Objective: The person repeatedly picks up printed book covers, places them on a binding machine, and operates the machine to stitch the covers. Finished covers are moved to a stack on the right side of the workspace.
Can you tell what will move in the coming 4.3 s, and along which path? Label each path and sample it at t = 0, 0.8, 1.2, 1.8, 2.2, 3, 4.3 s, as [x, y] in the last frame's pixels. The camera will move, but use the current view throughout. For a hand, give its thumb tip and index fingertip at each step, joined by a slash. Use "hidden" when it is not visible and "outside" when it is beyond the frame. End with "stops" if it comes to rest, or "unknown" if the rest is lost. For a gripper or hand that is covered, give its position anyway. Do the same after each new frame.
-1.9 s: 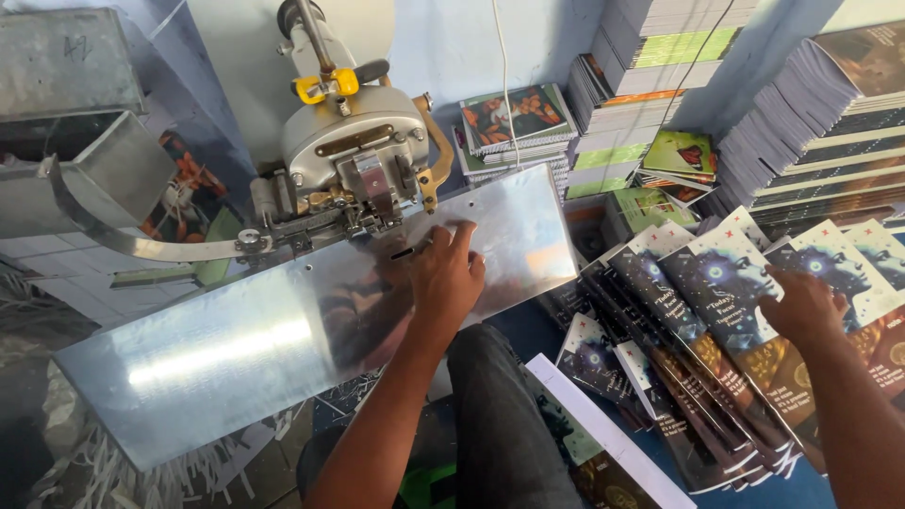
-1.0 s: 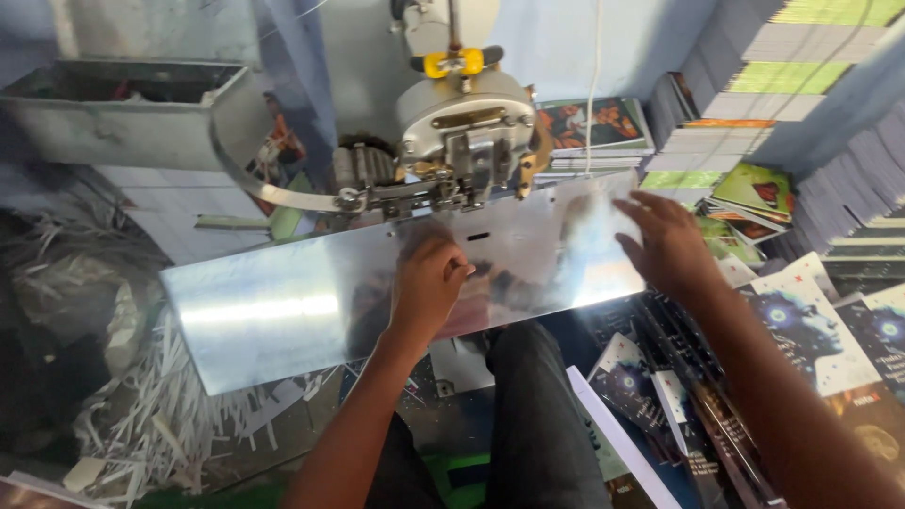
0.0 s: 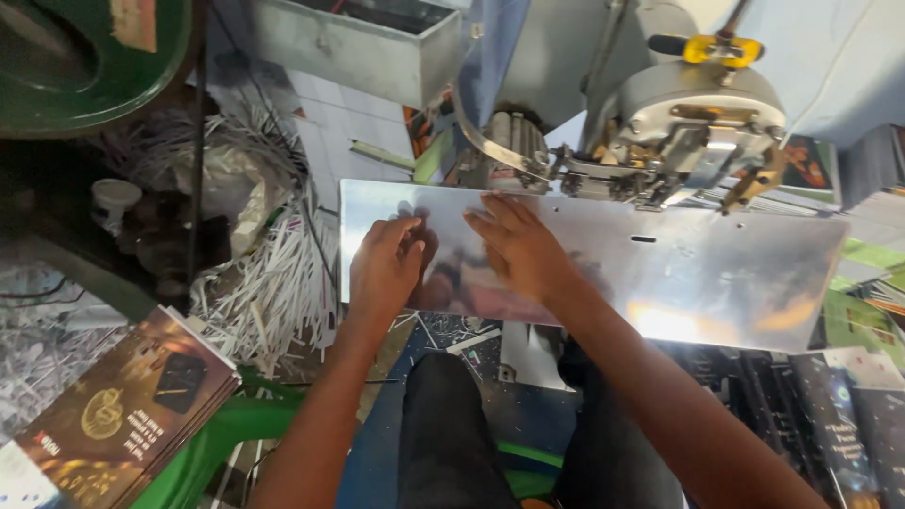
long blue and brown printed booklet: [92, 431] [92, 431] [92, 431] [11, 484] [6, 483] [24, 456] [43, 447]
left hand: [420, 246]/[415, 218] [258, 311]/[246, 288] [243, 383]/[176, 359] [247, 396]/[201, 374] [232, 396]/[209, 385] [288, 408]/[269, 380] [242, 394]/[184, 362]
right hand: [490, 246]/[469, 213] [394, 229]/[391, 184] [400, 228]/[399, 183] [409, 223]/[411, 179] [399, 232]/[399, 191] [302, 371]/[302, 361] [318, 364]/[313, 334]

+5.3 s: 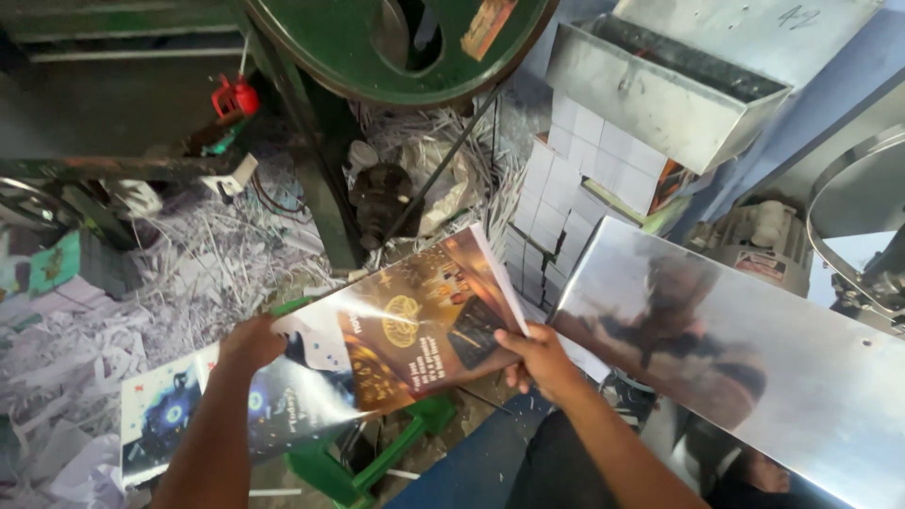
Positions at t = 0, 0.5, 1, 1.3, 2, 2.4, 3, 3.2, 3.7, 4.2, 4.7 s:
long blue and brown printed booklet: [351, 353] [369, 329] [390, 279] [387, 268] [350, 302] [365, 265] [514, 244] [550, 257] [596, 297] [647, 327] [684, 344]
left hand: [279, 340]/[279, 311] [238, 340]/[220, 332] [197, 339]/[212, 333] [172, 301]/[178, 289] [128, 264]/[119, 242] [137, 207]/[127, 181] [354, 134]/[360, 112] [402, 143]/[411, 124] [464, 176]/[470, 161] [509, 197]/[518, 182] [539, 207]/[551, 192]
right hand: [500, 334]/[495, 332] [544, 309]/[539, 315] [564, 277]/[567, 284] [567, 253]/[562, 264] [567, 273]/[560, 267] [604, 280]/[582, 266] [769, 295]/[751, 278] [804, 310]/[781, 300] [857, 356]/[840, 377] outside outside

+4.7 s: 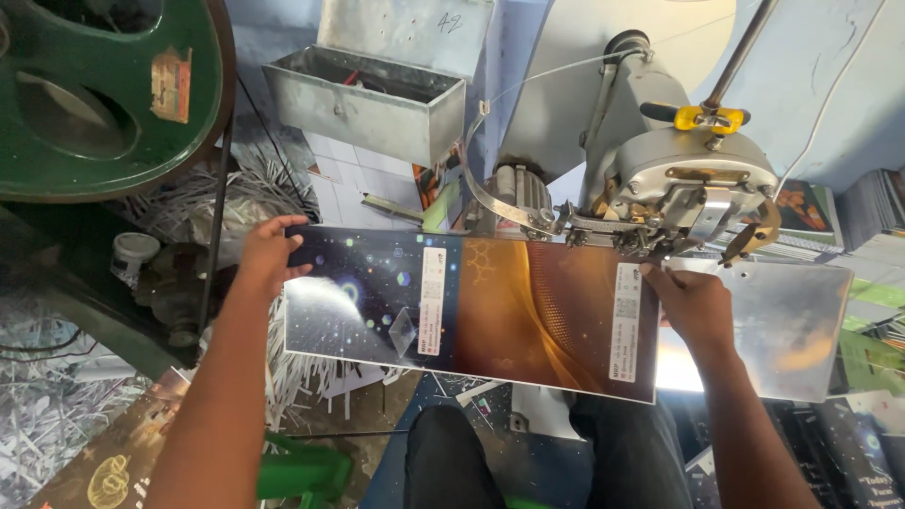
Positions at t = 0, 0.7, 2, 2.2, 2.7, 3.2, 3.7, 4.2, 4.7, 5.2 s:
long blue and brown printed booklet: [460, 307] [487, 307] [553, 313] [557, 315] [595, 317] [615, 320] [641, 322] [673, 324] [693, 330] [731, 331]
left hand: [301, 239]/[307, 221] [330, 241]/[336, 224] [386, 250]/[384, 232] [389, 251]/[388, 232] [425, 255]/[422, 234] [444, 256]/[441, 236] [465, 262]/[461, 250] [491, 278]/[494, 258] [509, 281]/[513, 264] [544, 287]/[554, 266]
right hand: [648, 269]/[654, 283] [679, 281]/[687, 251] [752, 285]/[755, 258] [758, 285]/[760, 258] [801, 285]/[802, 262] [828, 287]/[832, 264] [717, 278]/[721, 264] [715, 277]/[719, 264] [692, 283]/[698, 255] [703, 288]/[702, 254]

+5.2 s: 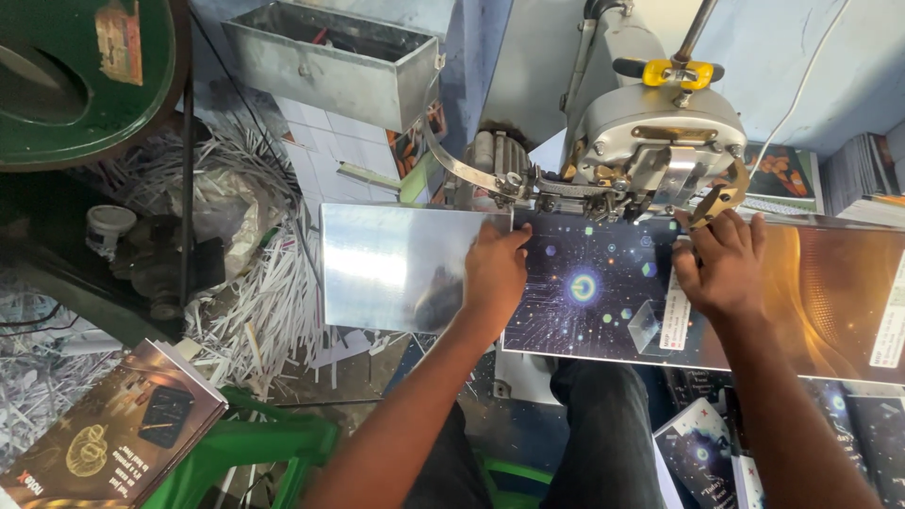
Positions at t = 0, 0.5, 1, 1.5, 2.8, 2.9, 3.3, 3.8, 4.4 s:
long blue and brown printed booklet: [706, 293] [716, 294] [766, 304] [807, 304] [847, 324] [863, 332] outside outside outside
left hand: [519, 250]/[530, 228] [530, 251]/[541, 232] [564, 255]/[575, 235] [600, 257]/[610, 236] [618, 271]/[619, 231] [617, 273]/[618, 234] [611, 279]/[608, 240] stops
right hand: [681, 251]/[682, 216] [693, 252]/[697, 226] [659, 256]/[660, 218] [695, 257]/[699, 230] [844, 306]/[844, 248] [868, 317]/[874, 273] outside outside outside

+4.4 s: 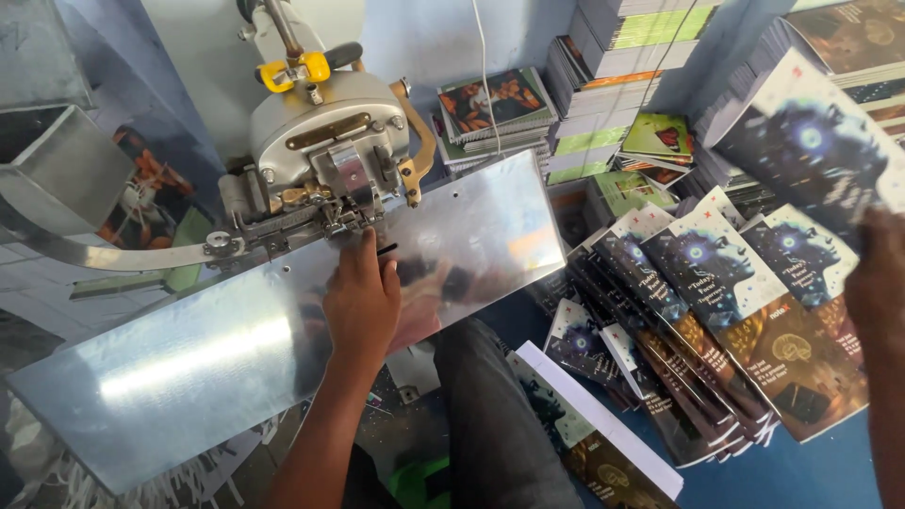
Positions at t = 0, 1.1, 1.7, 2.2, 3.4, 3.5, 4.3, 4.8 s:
long blue and brown printed booklet: [863, 219] [749, 300] [749, 300] hidden hidden hidden hidden hidden
left hand: [393, 264]/[368, 230] [391, 276]/[367, 231] [302, 308]/[282, 281] [227, 357]/[194, 331] outside outside outside outside
right hand: [825, 258]/[845, 219] [634, 199]/[648, 155] [422, 274]/[397, 243] [300, 321]/[257, 304] [121, 376]/[69, 340] [121, 378]/[70, 340] [124, 373]/[73, 334] [132, 366]/[81, 327]

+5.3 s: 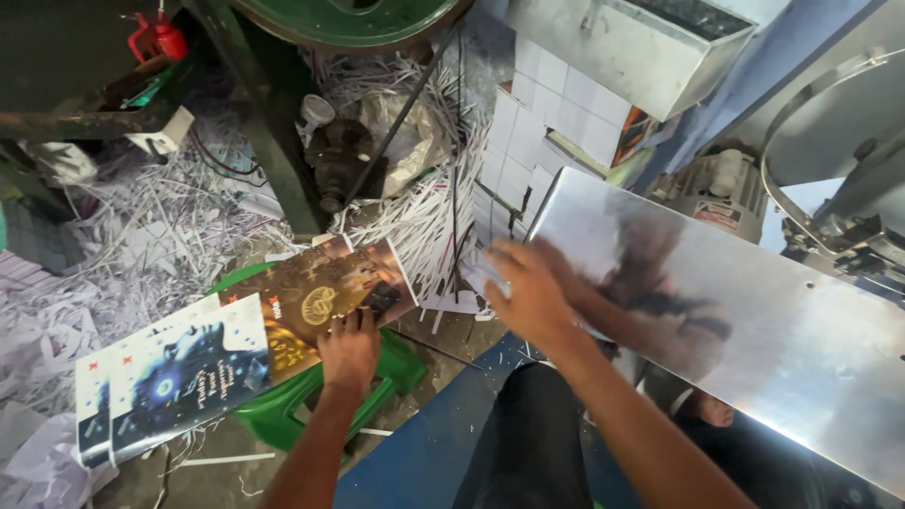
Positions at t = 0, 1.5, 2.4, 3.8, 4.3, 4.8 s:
long blue and brown printed booklet: [266, 341] [296, 336] [296, 334] [342, 245] [324, 196] [317, 211]
left hand: [372, 331]/[364, 309] [335, 291]/[329, 254] [338, 289]/[325, 270] [210, 294]/[215, 306] [86, 257]/[87, 239] [46, 181]/[33, 165]
right hand: [490, 285]/[490, 254] [437, 305]/[432, 287] [434, 305]/[433, 301] [534, 236]/[522, 242] [534, 190]/[531, 195] [569, 139]/[521, 184]

